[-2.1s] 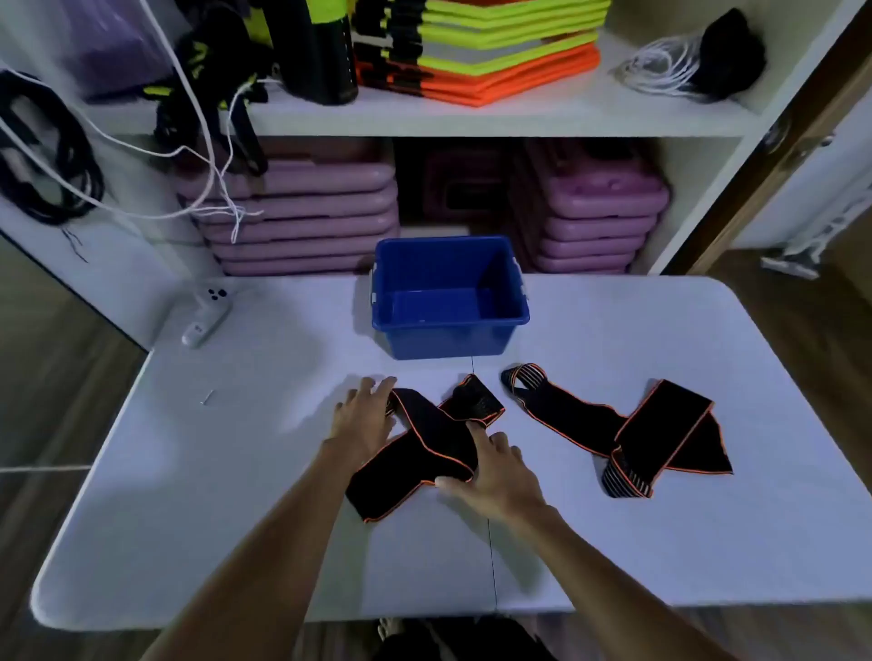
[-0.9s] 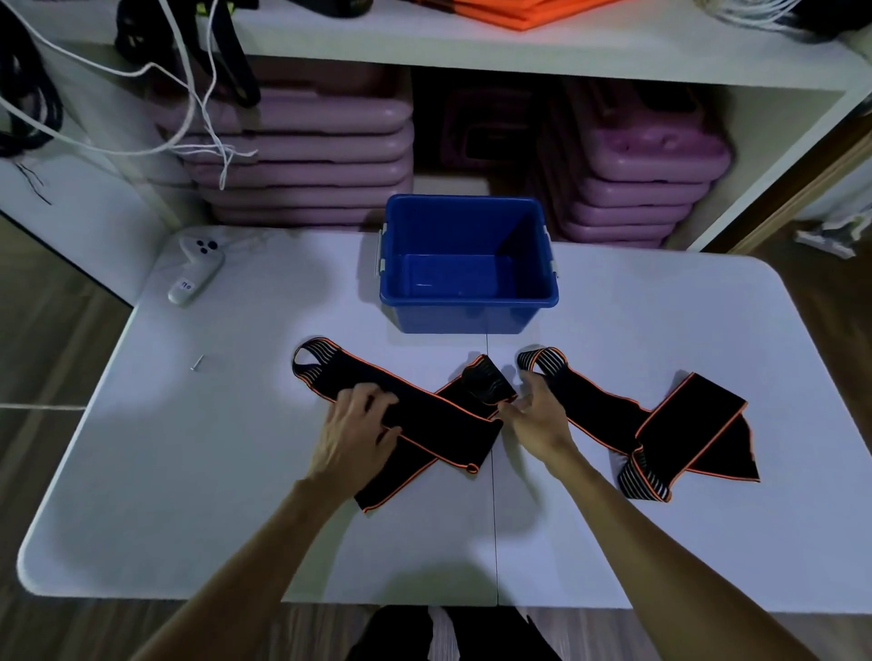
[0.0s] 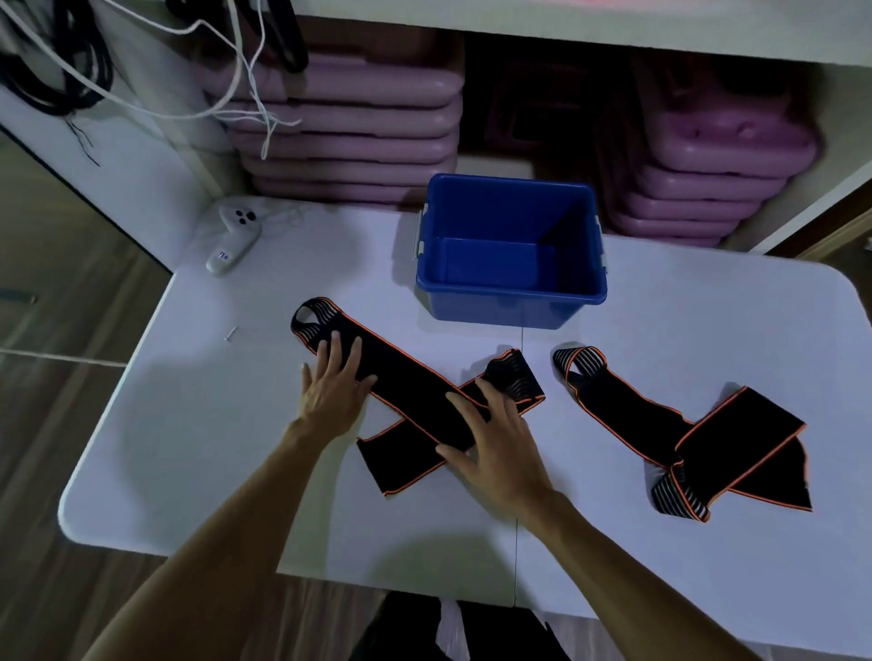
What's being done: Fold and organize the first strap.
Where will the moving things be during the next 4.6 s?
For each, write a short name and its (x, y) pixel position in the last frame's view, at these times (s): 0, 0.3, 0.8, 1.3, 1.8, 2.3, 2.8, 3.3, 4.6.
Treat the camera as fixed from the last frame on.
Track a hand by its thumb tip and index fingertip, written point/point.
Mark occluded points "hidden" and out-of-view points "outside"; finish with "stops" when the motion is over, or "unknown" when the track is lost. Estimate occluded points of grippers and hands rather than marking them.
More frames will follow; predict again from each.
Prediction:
black strap with orange edges: (392, 375) (357, 355) (375, 360) (375, 360) (375, 360) (375, 360) (375, 360) (375, 360) (398, 373)
black strap with orange edges: (422, 443) (445, 428) (541, 461) (572, 446) (575, 455) (564, 446) (534, 407) (382, 365) (406, 378)
left hand: (371, 375)/(353, 339) (373, 384)/(364, 374) (515, 494)/(518, 500) (503, 394)/(525, 368) (500, 397)/(520, 353) (477, 385)/(494, 347) (419, 300)/(415, 305) (283, 303)/(243, 281) (308, 310)/(315, 301)
right hand: (441, 445)/(453, 393) (463, 438)/(469, 408) (551, 461)/(563, 434) (606, 523)/(627, 480) (628, 548)/(642, 497) (625, 541)/(640, 493) (598, 511)/(612, 461) (446, 428)/(456, 379) (485, 461)/(481, 418)

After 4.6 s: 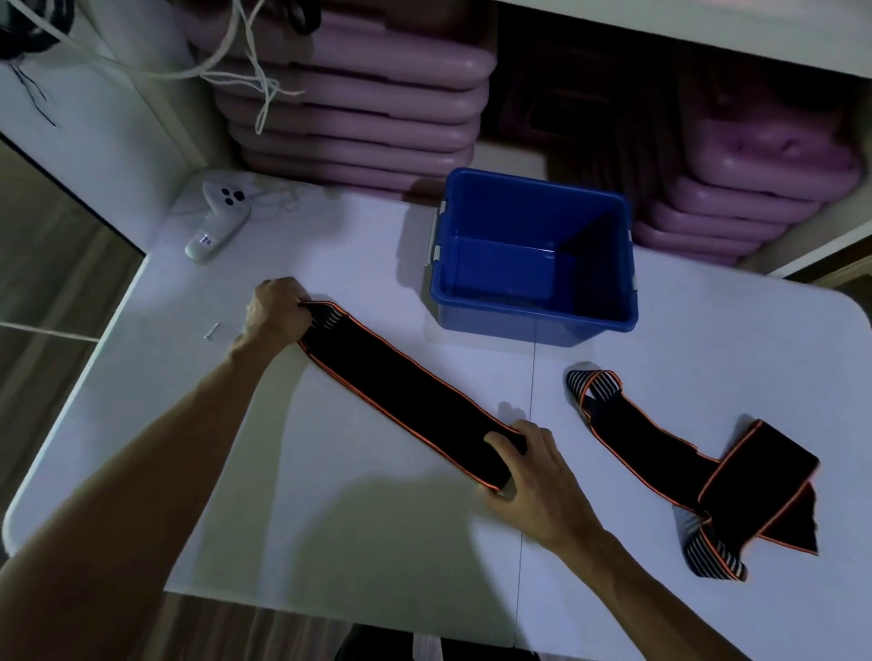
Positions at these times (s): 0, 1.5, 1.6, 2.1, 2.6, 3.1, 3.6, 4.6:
black strap with orange edges: (406, 398) (459, 432) (458, 434) (440, 436) (423, 454) (427, 459) (429, 456) (424, 439)
black strap with orange edges: (409, 394) (446, 417) (445, 420) (429, 418) (418, 438) (420, 440) (419, 438) (414, 421)
left hand: (302, 311)/(309, 300) (430, 432)/(426, 386) (427, 428)/(422, 380) (437, 453)/(435, 427) (453, 575)/(438, 539) (462, 565)/(446, 537) (458, 563)/(447, 537) (427, 497)/(426, 492)
right hand: (491, 493)/(488, 444) (520, 523)/(518, 459) (522, 523)/(517, 459) (485, 553)/(490, 480) (492, 543)/(472, 502) (490, 548)/(476, 515) (489, 538)/(477, 518) (456, 491)/(453, 481)

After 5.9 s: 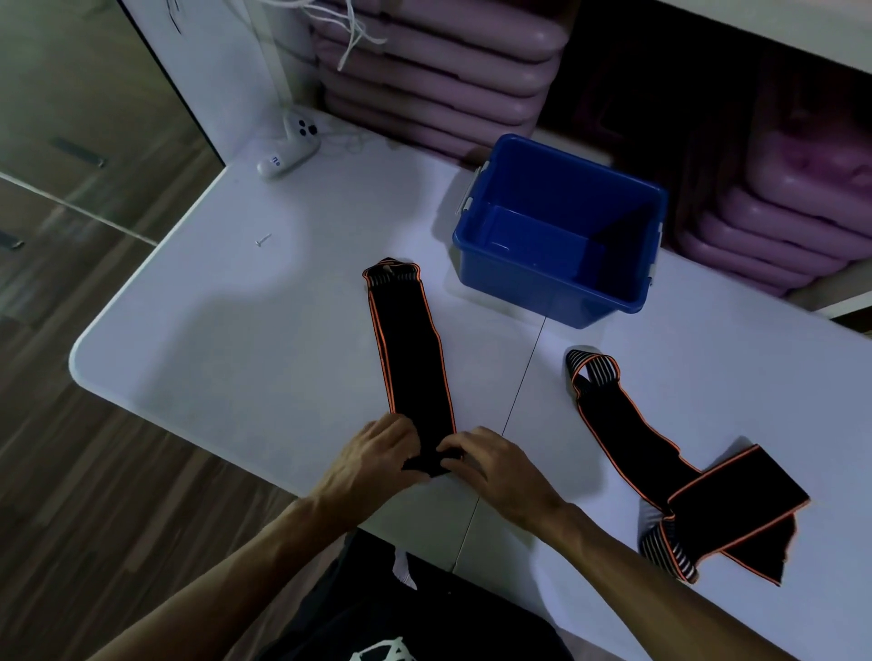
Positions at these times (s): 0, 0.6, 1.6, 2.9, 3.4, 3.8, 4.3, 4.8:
black strap with orange edges: (411, 365) (404, 365) (401, 358) (393, 371) (398, 371) (398, 364) (399, 350) (396, 349)
black strap with orange edges: (413, 365) (406, 365) (403, 358) (394, 371) (400, 371) (399, 364) (400, 350) (397, 349)
left hand: (429, 474)/(412, 452) (426, 461)/(414, 453) (402, 419)/(402, 411) (376, 366)/(361, 370) (388, 354)/(379, 315) (392, 350)/(389, 308) (394, 345)/(391, 308) (389, 348)/(389, 315)
right hand: (444, 458)/(438, 445) (443, 462)/(436, 443) (426, 409)/(427, 405) (445, 447)/(432, 424) (445, 447)/(430, 426) (429, 429)/(424, 408) (426, 404)/(422, 387) (414, 382)/(419, 380)

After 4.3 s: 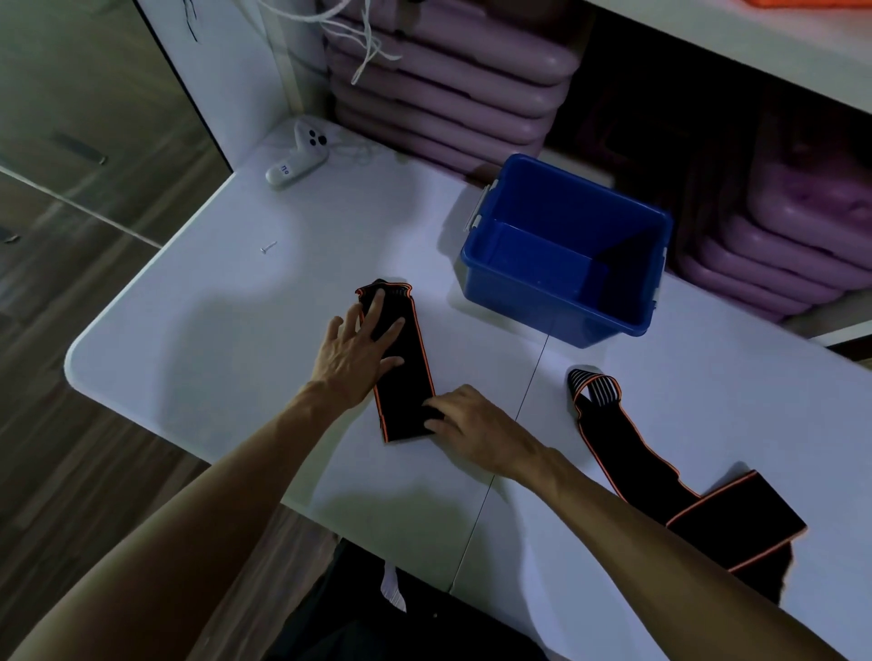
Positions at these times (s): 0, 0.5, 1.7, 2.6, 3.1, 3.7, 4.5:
black strap with orange edges: (402, 364) (400, 363) (388, 351) (382, 349) (387, 366) (387, 366) (440, 356)
black strap with orange edges: (403, 364) (401, 363) (388, 351) (382, 349) (387, 366) (387, 366) (440, 356)
left hand: (397, 358)/(395, 321) (392, 361)/(393, 328) (385, 394)/(380, 381) (386, 400)/(372, 369) (375, 384)/(372, 357) (367, 364)/(344, 344) (417, 363)/(429, 329)
right hand: (429, 420)/(424, 402) (416, 397)/(421, 394) (420, 390)/(414, 373) (404, 400)/(405, 348) (403, 375)/(400, 348) (399, 362)/(411, 330) (444, 372)/(448, 326)

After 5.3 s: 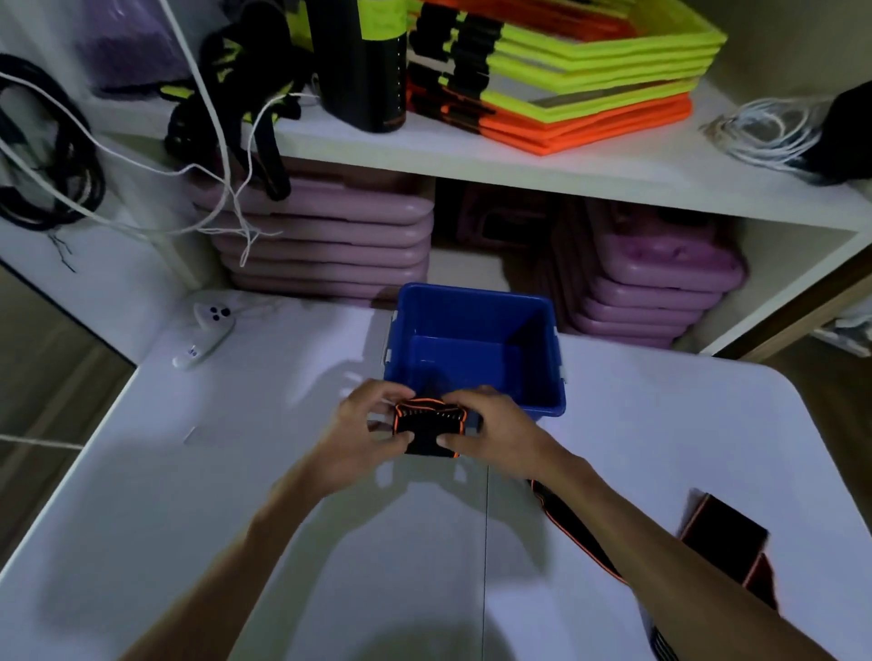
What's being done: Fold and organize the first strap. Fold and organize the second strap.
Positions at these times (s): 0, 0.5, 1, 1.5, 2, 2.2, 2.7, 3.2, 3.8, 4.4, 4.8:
black strap with orange edges: (428, 428) (414, 446) stops
black strap with orange edges: (428, 428) (414, 446) stops
black strap with orange edges: (719, 545) (719, 545) (719, 545) (719, 545) (700, 611) (657, 609) (639, 594) (667, 550) (633, 549) (498, 582) (363, 577)
black strap with orange edges: (586, 540) (586, 540) (586, 540) (586, 540) (586, 540) (586, 540) (586, 540) (586, 540) (611, 563) (486, 575) (363, 568)
left hand: (406, 437)/(411, 399) (393, 462)/(393, 457) (387, 480)/(391, 468) (542, 567)/(558, 550) (627, 616)/(608, 585) (555, 573)/(576, 555) (544, 554)/(573, 535) (554, 482)/(578, 472) (510, 491)/(521, 471) (342, 540)/(342, 526) (240, 500)/(222, 489)
right hand: (441, 440)/(436, 408) (434, 472)/(425, 450) (436, 480)/(437, 428) (626, 589)/(640, 557) outside/(595, 659) (716, 646)/(717, 612) (668, 641)/(691, 617) (774, 642)/(768, 598) (713, 628)/(715, 565) (594, 644)/(585, 558) outside/(446, 565)

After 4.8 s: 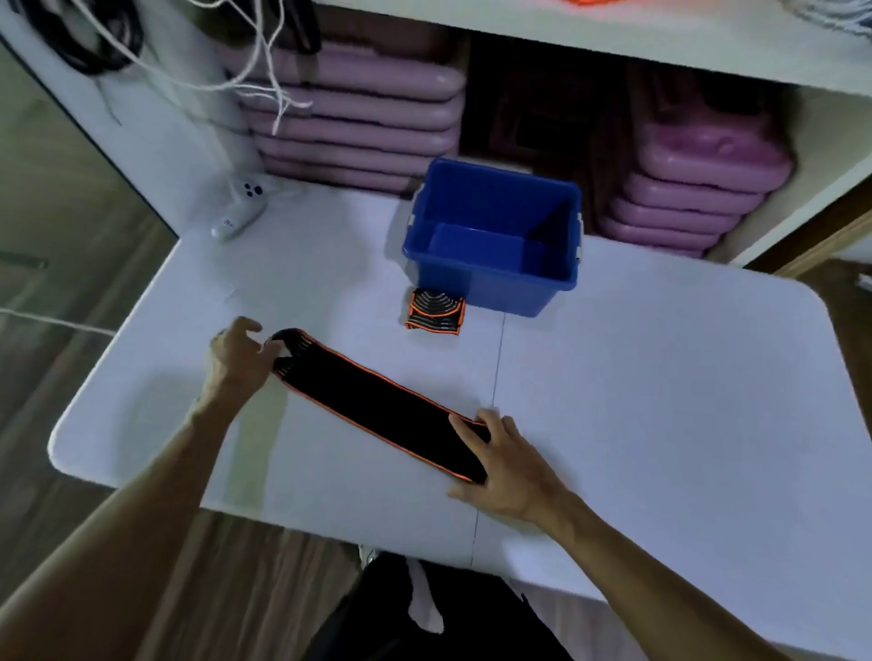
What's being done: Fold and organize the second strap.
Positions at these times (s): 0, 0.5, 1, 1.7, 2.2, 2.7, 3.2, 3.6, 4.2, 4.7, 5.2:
black strap with orange edges: (381, 405) (375, 412) (368, 409) (361, 403) (371, 404) (374, 402) (375, 399) (376, 403) (366, 394) (358, 382) (354, 381)
black strap with orange edges: (381, 408) (375, 416) (371, 415) (363, 406) (374, 407) (377, 405) (379, 401) (378, 404) (368, 394) (358, 382) (354, 380)
left hand: (275, 343)/(260, 334) (410, 490)/(402, 467) (435, 485)/(426, 468) (410, 471)/(402, 444) (427, 472)/(411, 459) (397, 450)/(385, 445) (391, 434)/(377, 409) (369, 403)/(364, 370) (410, 470)/(387, 437) (367, 424)/(351, 410) (386, 437)/(358, 413)
right hand: (449, 490)/(455, 412) (482, 469)/(455, 452) (456, 457)/(442, 447) (415, 431)/(409, 426) (445, 447)/(417, 432) (422, 427)/(420, 422) (422, 423)/(407, 420) (433, 438)/(400, 425) (423, 436)/(389, 409) (388, 403)/(380, 383) (403, 412)/(376, 379)

